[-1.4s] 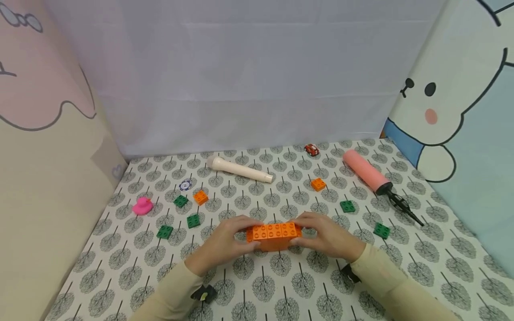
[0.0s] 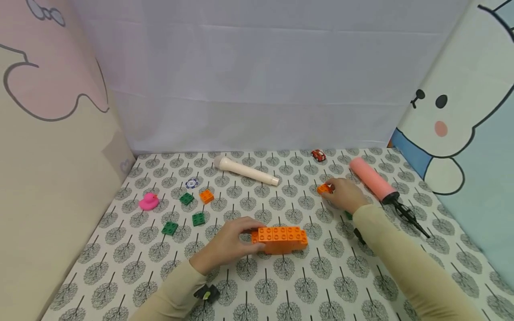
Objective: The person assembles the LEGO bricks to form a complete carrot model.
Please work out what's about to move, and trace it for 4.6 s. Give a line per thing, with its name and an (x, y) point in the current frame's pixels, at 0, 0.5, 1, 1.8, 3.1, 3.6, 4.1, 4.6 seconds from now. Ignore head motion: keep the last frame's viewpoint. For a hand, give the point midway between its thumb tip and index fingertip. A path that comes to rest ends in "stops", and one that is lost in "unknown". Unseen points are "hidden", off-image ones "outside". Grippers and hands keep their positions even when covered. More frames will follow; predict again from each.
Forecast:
small orange square brick: (324, 189) (303, 213) (291, 229) stops
small orange square brick: (206, 196) (206, 196) (206, 196) (206, 196) (206, 196) (207, 195) (207, 196) (221, 198)
left hand: (265, 237) (265, 237) (265, 237) (265, 237) (260, 229) (212, 193) (206, 199) (221, 198)
right hand: (321, 190) (304, 213) (289, 230) (287, 232) (295, 234) stops

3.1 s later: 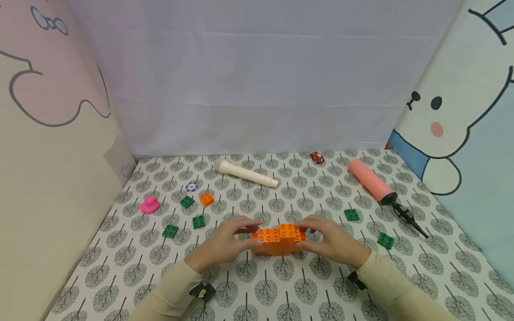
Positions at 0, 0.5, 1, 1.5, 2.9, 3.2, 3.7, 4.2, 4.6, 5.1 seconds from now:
small orange square brick: (206, 199) (207, 197) (207, 199) (221, 200) (273, 231) stops
left hand: (260, 231) (211, 196) (206, 201) (221, 200) (274, 232) (273, 232) (273, 233) (246, 231) (201, 219) (201, 221)

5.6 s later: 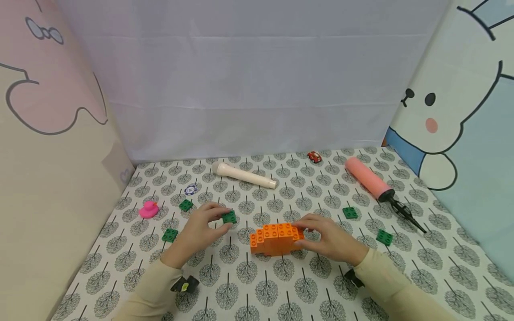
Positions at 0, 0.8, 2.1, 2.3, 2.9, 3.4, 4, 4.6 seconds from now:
small green square brick: (229, 218) (262, 230) stops
small green square brick: (169, 235) (169, 235) (171, 234) (171, 234) (171, 233) (176, 227) (273, 224) (276, 229)
left hand: (230, 219) (265, 231) (197, 224) (182, 228) (175, 233) (180, 226) (275, 224) (280, 228)

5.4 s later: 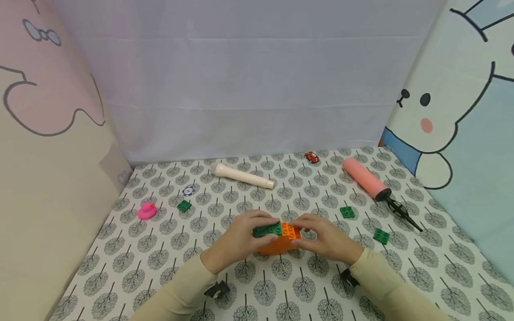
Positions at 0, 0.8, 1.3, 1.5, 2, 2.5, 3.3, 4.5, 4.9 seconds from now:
small green square brick: (381, 236) (381, 236) (381, 236) (380, 235) (375, 233) (305, 225) (288, 227) stops
left hand: (277, 228) (261, 232) stops
right hand: (287, 234) (288, 233) (357, 227) (373, 233) (370, 233) (306, 226) (286, 229) (344, 214) (345, 216)

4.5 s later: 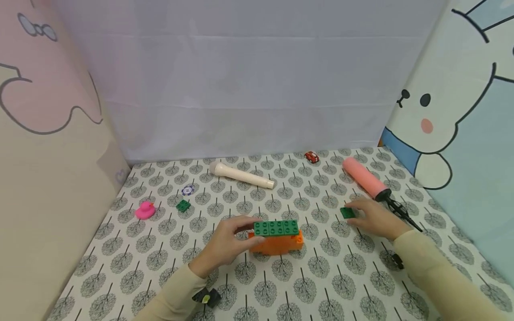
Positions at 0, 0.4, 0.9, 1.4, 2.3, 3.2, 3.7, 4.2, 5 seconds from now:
small green square brick: (348, 212) (350, 214) (329, 210) (301, 222) stops
small green square brick: (183, 206) (183, 206) (183, 206) (183, 206) (183, 206) (183, 206) (183, 203) (199, 200) (252, 227)
left hand: (264, 232) (263, 232) (264, 231) (264, 231) (264, 232) (229, 209) (183, 200) (199, 201) (255, 228)
right hand: (344, 214) (346, 216) (327, 212) (300, 225) (293, 226) stops

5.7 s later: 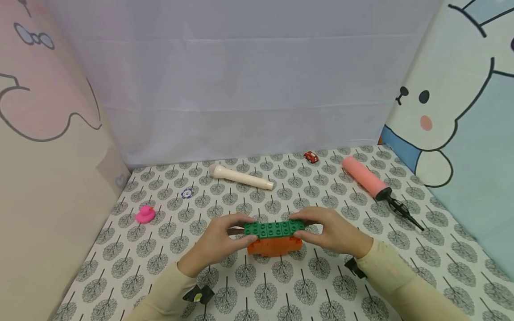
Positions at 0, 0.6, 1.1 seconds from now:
left hand: (256, 231) (255, 231) (251, 243)

